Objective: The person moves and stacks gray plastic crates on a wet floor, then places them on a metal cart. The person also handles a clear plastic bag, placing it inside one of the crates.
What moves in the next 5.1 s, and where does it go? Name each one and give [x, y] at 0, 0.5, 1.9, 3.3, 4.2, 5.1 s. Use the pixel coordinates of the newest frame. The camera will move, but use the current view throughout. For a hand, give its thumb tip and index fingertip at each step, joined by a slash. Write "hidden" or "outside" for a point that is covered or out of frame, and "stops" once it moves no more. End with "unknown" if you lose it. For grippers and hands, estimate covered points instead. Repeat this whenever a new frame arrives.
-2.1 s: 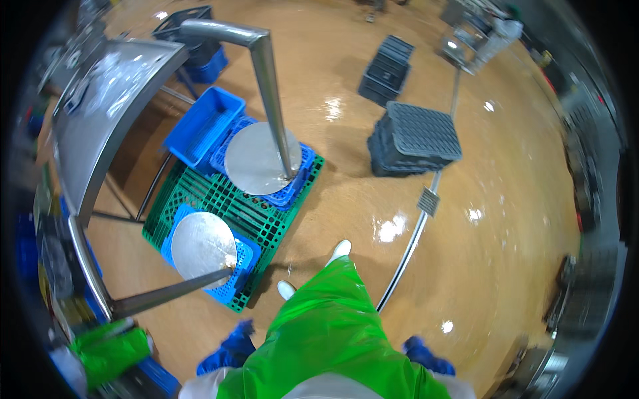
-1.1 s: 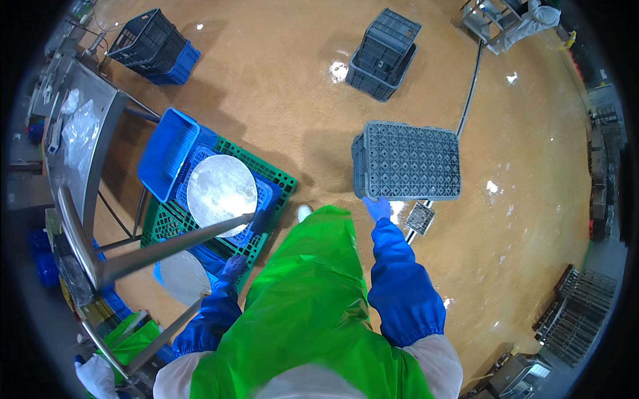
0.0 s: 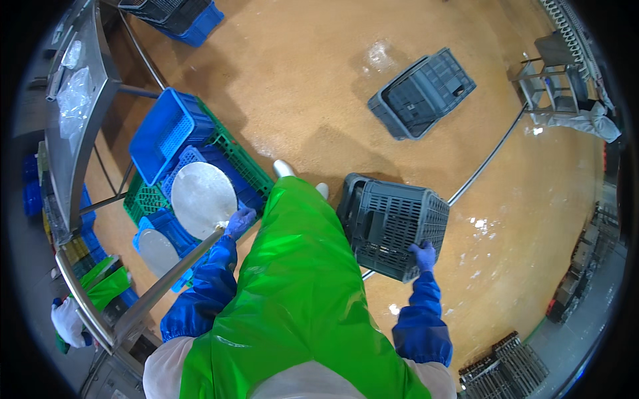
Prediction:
gray perforated plastic crate: [397, 229] [439, 159] [177, 207] stops
gray perforated plastic crate: [434, 86] [434, 86] [434, 86] [433, 87] [313, 30] [163, 110]
left hand: [256, 210]/[257, 211] [386, 138]/[395, 156] [206, 168]/[213, 181] [268, 214]/[269, 225] [293, 180]/[300, 183] [301, 169]/[307, 164]
right hand: [414, 251]/[422, 251] [499, 161]/[494, 166] [343, 112]/[346, 115] [447, 104]/[440, 106] [338, 16]/[343, 16] [201, 63]/[202, 67]

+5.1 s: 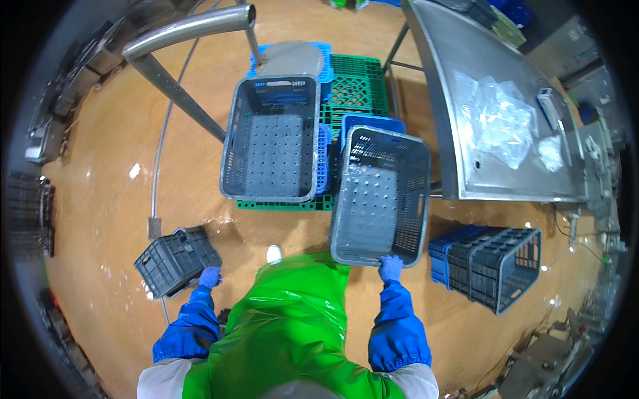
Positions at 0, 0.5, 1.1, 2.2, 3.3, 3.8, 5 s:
gray perforated plastic crate: [272, 140] [272, 140] [272, 140] [287, 141] [290, 148] [290, 148] [287, 154]
gray perforated plastic crate: [380, 198] [387, 159] [384, 152] [375, 145] [383, 142] stops
left hand: [221, 269]/[223, 274] [271, 288]/[273, 289] [286, 324]/[287, 326] [341, 194]/[330, 169] [282, 305]/[275, 308] [260, 318]/[264, 321] [202, 138]/[217, 129]
right hand: [383, 264]/[380, 260] [402, 221]/[399, 219] [395, 212]/[389, 209] [391, 208]/[388, 207] [362, 247]/[362, 243] [304, 221]/[318, 225] [242, 173]/[257, 167]

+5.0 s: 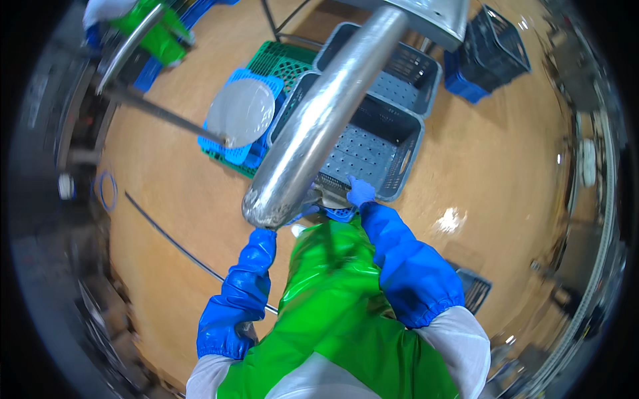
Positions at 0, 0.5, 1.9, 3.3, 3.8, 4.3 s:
gray perforated plastic crate: [357, 142] [343, 134] [353, 128] [343, 130] stops
gray perforated plastic crate: [376, 319] [376, 319] [376, 319] [361, 328] [175, 276] [126, 202]
left hand: [312, 210]/[312, 189] [321, 190]/[321, 175] [326, 183]/[324, 157] [220, 294]/[219, 290] [171, 281]/[163, 262] [118, 183]/[115, 178]
right hand: [350, 193]/[351, 178] [342, 180]/[341, 177] [343, 211]/[353, 203] [355, 350]/[358, 347] [193, 287]/[196, 275] [232, 224]/[238, 220]

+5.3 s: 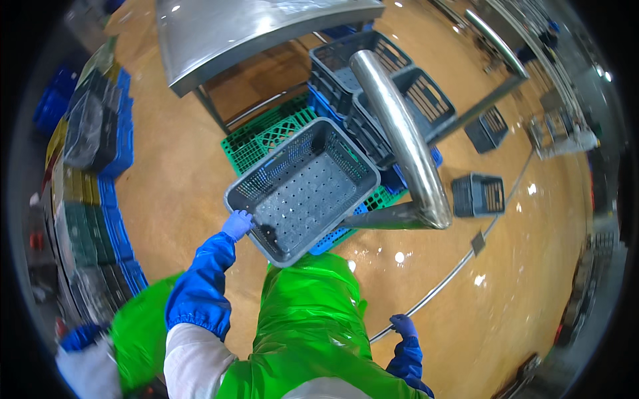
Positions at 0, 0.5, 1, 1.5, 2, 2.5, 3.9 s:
gray perforated plastic crate: [302, 192] [315, 185] stops
gray perforated plastic crate: [477, 196] [477, 196] [477, 196] [477, 196] [477, 196] [477, 196] [506, 205]
left hand: [248, 230]/[247, 229] [256, 210]/[256, 211] [256, 210]/[260, 208] [317, 296]/[311, 297] [362, 252]/[358, 253] [439, 178]/[433, 180] [458, 155]/[455, 159]
right hand: [393, 320]/[394, 319] [340, 357]/[339, 357] [334, 358]/[331, 358] [407, 344]/[403, 342] [443, 282]/[439, 283] [465, 236]/[462, 238] [524, 196]/[524, 204]

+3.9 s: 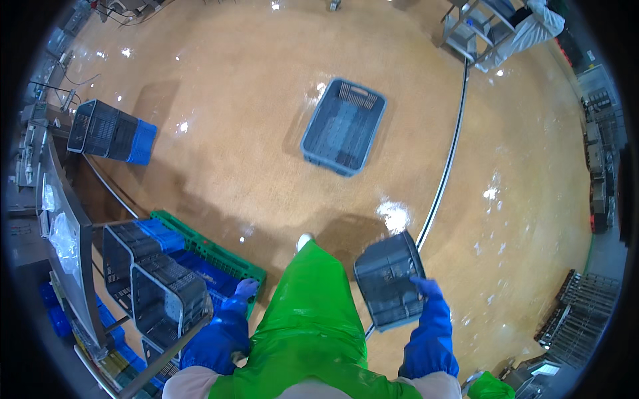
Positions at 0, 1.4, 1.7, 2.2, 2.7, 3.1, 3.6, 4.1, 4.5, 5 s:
gray perforated plastic crate: [390, 281] [438, 179] [411, 146] [339, 194] [284, 275] [287, 293] [277, 320] [281, 357] [273, 371] [270, 391]
gray perforated plastic crate: [343, 127] [313, 221] [339, 327] [421, 342] [457, 307] [429, 345] outside outside outside outside
left hand: [255, 285]/[257, 288] [326, 221]/[320, 222] [343, 325]/[342, 325] [420, 342]/[419, 338] [479, 307]/[475, 305] [453, 350]/[450, 347] outside outside outside outside
right hand: [411, 279]/[416, 289] [453, 181]/[456, 185] [427, 154]/[435, 157] [359, 212]/[367, 202] [297, 285]/[286, 272] [292, 323]/[292, 319] [280, 355]/[287, 350] [269, 385]/[277, 385] [260, 398]/outside outside

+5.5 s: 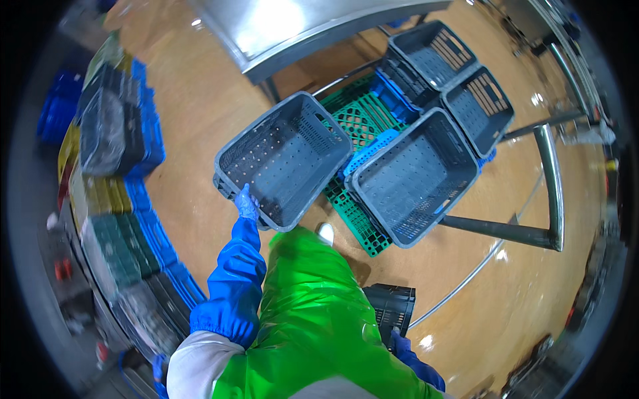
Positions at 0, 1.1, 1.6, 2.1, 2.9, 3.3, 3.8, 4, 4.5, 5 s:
gray perforated plastic crate: [387, 311] [246, 239] [279, 126] [326, 119] [345, 108] [346, 104] [348, 106] [346, 111] [354, 107] [356, 106]
gray perforated plastic crate: [283, 162] [258, 34] [258, 34] hidden hidden hidden hidden hidden hidden hidden
left hand: [246, 183]/[247, 193] [260, 177]/[261, 187] [251, 91]/[265, 92] [259, 120]/[258, 125] [272, 112]/[273, 115] [271, 104]/[268, 106] [274, 114]/[270, 113] [276, 114]/[274, 113] [287, 111]/[289, 108] [288, 109]/[290, 107]
right hand: [393, 331]/[393, 340] [223, 280]/[240, 304] [246, 173]/[257, 179] [270, 158]/[273, 160] [289, 137]/[294, 136] [331, 156]/[339, 162] [339, 158]/[348, 165] [377, 195]/[384, 210] [368, 209]/[368, 210] [361, 199]/[359, 202]

